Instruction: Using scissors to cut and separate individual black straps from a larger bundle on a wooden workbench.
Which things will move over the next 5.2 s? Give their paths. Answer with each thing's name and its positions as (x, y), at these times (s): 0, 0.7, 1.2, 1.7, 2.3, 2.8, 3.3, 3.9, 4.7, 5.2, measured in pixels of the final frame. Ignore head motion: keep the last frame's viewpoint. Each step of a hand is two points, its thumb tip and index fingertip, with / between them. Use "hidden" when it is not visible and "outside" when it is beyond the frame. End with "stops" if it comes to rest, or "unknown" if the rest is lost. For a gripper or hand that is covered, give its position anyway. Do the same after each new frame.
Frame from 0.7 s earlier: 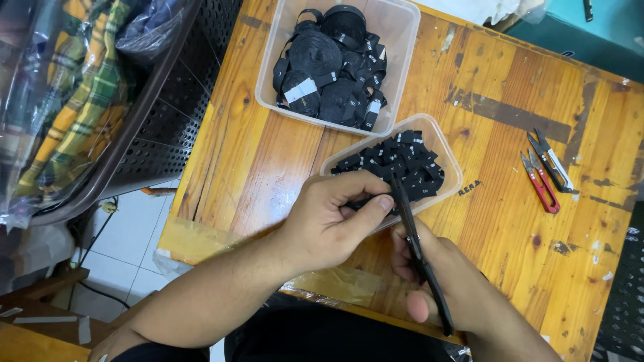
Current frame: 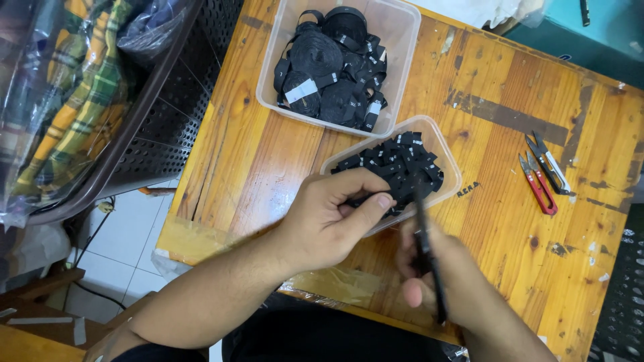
large black scissors: (426, 246) (530, 206) (465, 241) (432, 256) (424, 258) (420, 252) (491, 224) (534, 199) (430, 257) (426, 255)
black strap strip: (368, 199) (411, 228) (371, 194) (380, 207) (373, 208) (371, 206) (401, 233) (415, 225) (373, 196) (368, 204)
left hand: (387, 198)/(387, 209) (411, 238)/(400, 250) (387, 195)/(393, 200) (395, 210)/(407, 216) (394, 210)/(402, 218) (394, 208)/(400, 216) (409, 239)/(397, 249) (404, 232)/(409, 249) (387, 197)/(398, 203) (392, 204)/(397, 212)
right hand: (410, 297)/(402, 249) (445, 228)/(487, 204) (492, 313)/(432, 239) (457, 328)/(391, 215) (437, 318)/(384, 216) (418, 306)/(387, 223) (413, 247)/(449, 220) (453, 220)/(493, 198) (440, 332)/(396, 241) (438, 329)/(390, 237)

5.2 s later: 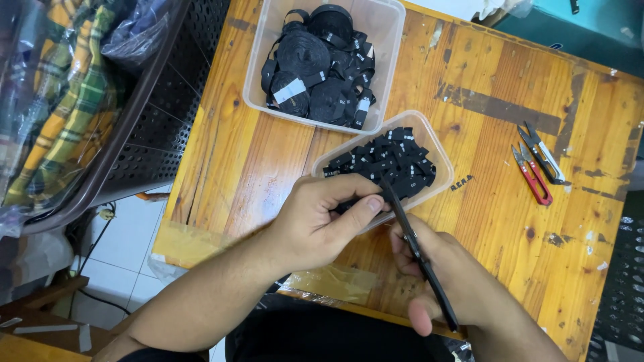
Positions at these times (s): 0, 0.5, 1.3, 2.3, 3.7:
large black scissors: (416, 250) (413, 248) (482, 212) (427, 251) (415, 250)
black strap strip: (354, 201) (353, 200) (385, 229) (363, 183) (360, 203)
left hand: (377, 201)/(384, 208) (378, 199)/(384, 207) (398, 236)/(389, 244) (364, 189)/(377, 190) (377, 205)/(382, 217)
right hand: (426, 323)/(381, 234) (406, 302)/(384, 235) (409, 237)/(443, 208) (436, 314)/(414, 256) (406, 293)/(387, 243)

